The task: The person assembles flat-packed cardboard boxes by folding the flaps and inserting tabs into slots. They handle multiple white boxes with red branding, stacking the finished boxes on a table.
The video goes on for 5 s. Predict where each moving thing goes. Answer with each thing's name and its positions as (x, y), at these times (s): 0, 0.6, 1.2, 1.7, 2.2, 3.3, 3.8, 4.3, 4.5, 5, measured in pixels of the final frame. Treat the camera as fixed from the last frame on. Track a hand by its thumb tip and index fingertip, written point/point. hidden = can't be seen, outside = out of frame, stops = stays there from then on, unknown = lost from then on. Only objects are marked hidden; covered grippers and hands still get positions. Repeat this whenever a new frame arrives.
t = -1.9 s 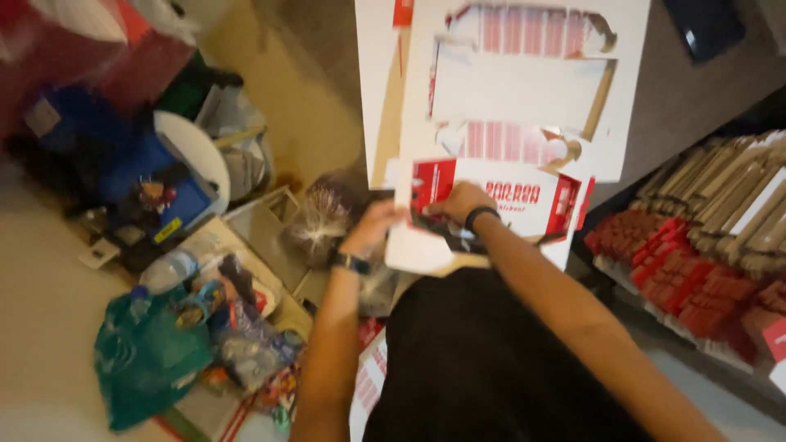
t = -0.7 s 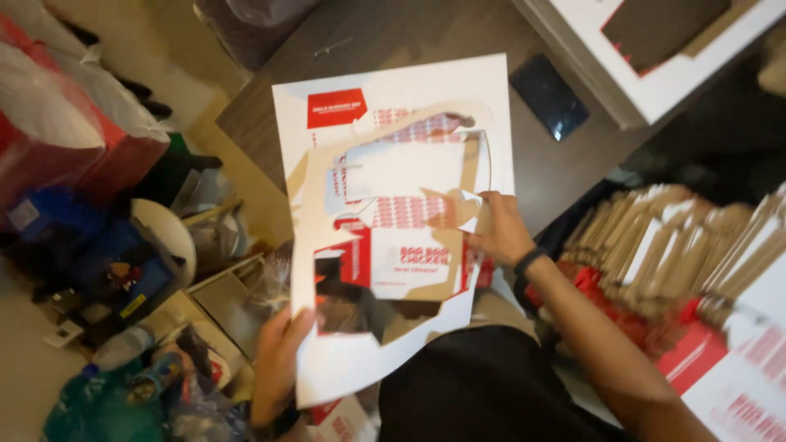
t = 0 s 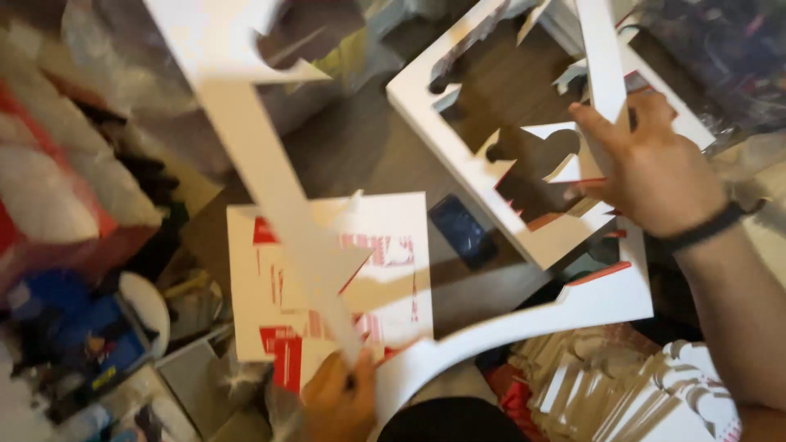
white cardboard offcut frame: (436, 172) (542, 107) (546, 108) (549, 105) (507, 215) stops
red and white chicken box blank: (344, 313) (344, 313) (344, 313) (344, 313) (344, 302) (434, 374) outside outside stops
white cardboard offcut frame: (329, 273) (329, 273) (329, 273) (329, 273) (329, 273) (329, 273) (329, 273) (330, 272) (330, 273) (308, 298)
red and white chicken box blank: (307, 252) (307, 252) (307, 252) (307, 252) (307, 252) (307, 252) (307, 252) (346, 246) (346, 247) (341, 265)
left hand: (355, 365)/(343, 370) (510, 235)/(509, 237) (510, 184)/(480, 146) (511, 180)/(480, 142) (340, 295)/(307, 294) outside outside (294, 411)/(291, 397) (309, 424)/(309, 407) (293, 391)/(294, 389)
right hand: (576, 190)/(585, 104) (628, 95)/(619, 42) (629, 97)/(604, 57) (628, 97)/(604, 56) (499, 234)/(488, 221) (465, 405)/(458, 384) outside (410, 350)/(420, 327) (368, 362)/(385, 337) (354, 385)/(349, 365)

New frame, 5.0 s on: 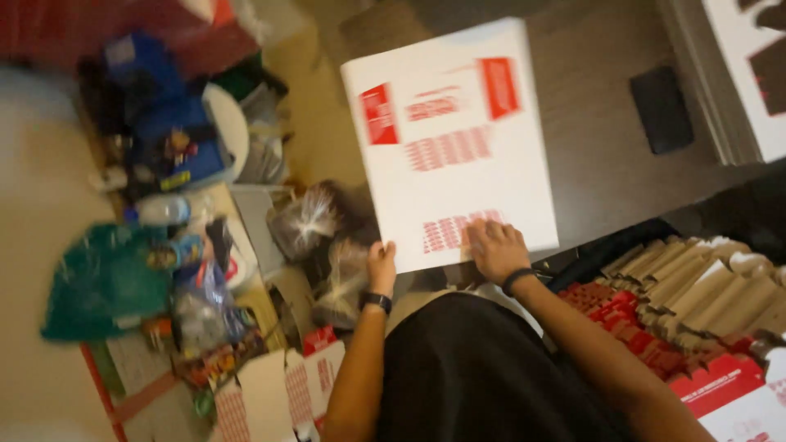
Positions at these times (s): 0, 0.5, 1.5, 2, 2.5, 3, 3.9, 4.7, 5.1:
white cardboard offcut frame: (451, 147) (525, 168) (478, 155) (461, 157) (465, 154) (460, 158) (476, 140) (491, 141) (490, 139)
red and white chicken box blank: (450, 147) (516, 169) (471, 161) (457, 162) (463, 157) (459, 159) (462, 154) (483, 153) (477, 154)
left hand: (396, 243)/(389, 245) (444, 250)/(439, 255) (407, 256)/(389, 245) (512, 252)/(521, 197) (517, 252)/(522, 197) (509, 221)/(521, 165) (516, 216)/(522, 161) (407, 160)/(396, 159) (418, 153)/(415, 158)
right hand: (471, 249)/(472, 228) (455, 229)/(465, 204) (564, 248)/(590, 239) (528, 256)/(539, 259) (538, 209)/(537, 209) (521, 169)/(525, 174) (549, 112)/(551, 115) (552, 88)/(570, 66) (446, 156)/(431, 130)

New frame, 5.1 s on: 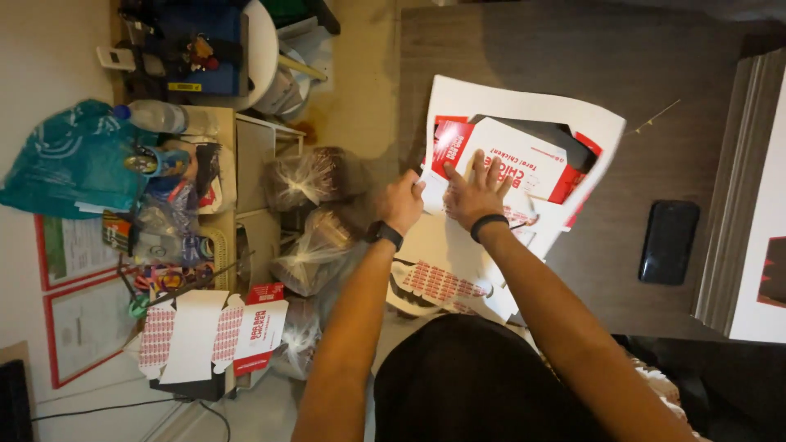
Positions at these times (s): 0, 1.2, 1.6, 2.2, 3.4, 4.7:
white cardboard offcut frame: (497, 203) (500, 204) (502, 206) (493, 183) (544, 235) outside
left hand: (424, 183)/(419, 186) (427, 205)/(416, 191) (431, 208)/(419, 190) (430, 199)/(426, 189) (344, 264)/(322, 227) outside/(772, 209)
right hand: (449, 198)/(447, 166) (433, 201)/(449, 167) (433, 203)/(450, 167) (463, 204)/(473, 169) outside outside

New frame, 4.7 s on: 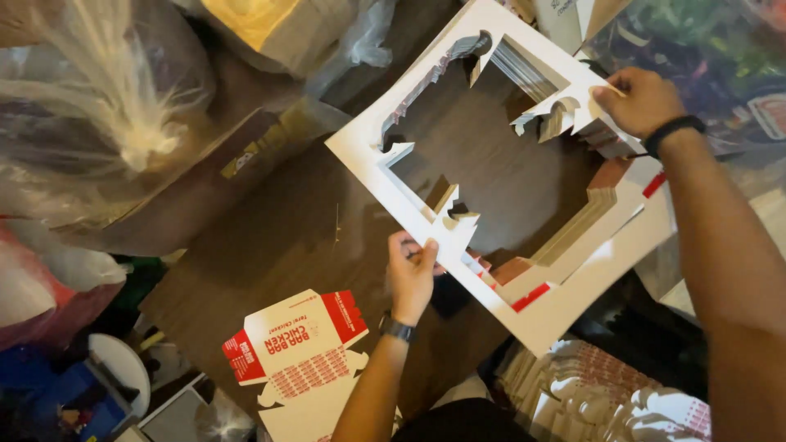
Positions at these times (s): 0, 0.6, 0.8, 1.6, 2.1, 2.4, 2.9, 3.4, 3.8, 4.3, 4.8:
white cardboard offcut frame: (510, 172) (494, 156) (497, 155) (503, 174) stops
red and white chicken box blank: (307, 372) (307, 372) (307, 372) (313, 377) (310, 373) (293, 369) outside outside outside outside outside
left hand: (432, 245)/(415, 238) (463, 242)/(433, 207) (465, 241)/(432, 204) (327, 352)/(287, 359) (273, 419)/(258, 430) outside/(228, 435) outside outside outside unknown
right hand: (597, 91)/(607, 91) (579, 112)/(582, 74) (576, 141)/(550, 89) (525, 203)/(524, 158) outside/(372, 415) outside outside outside outside outside outside

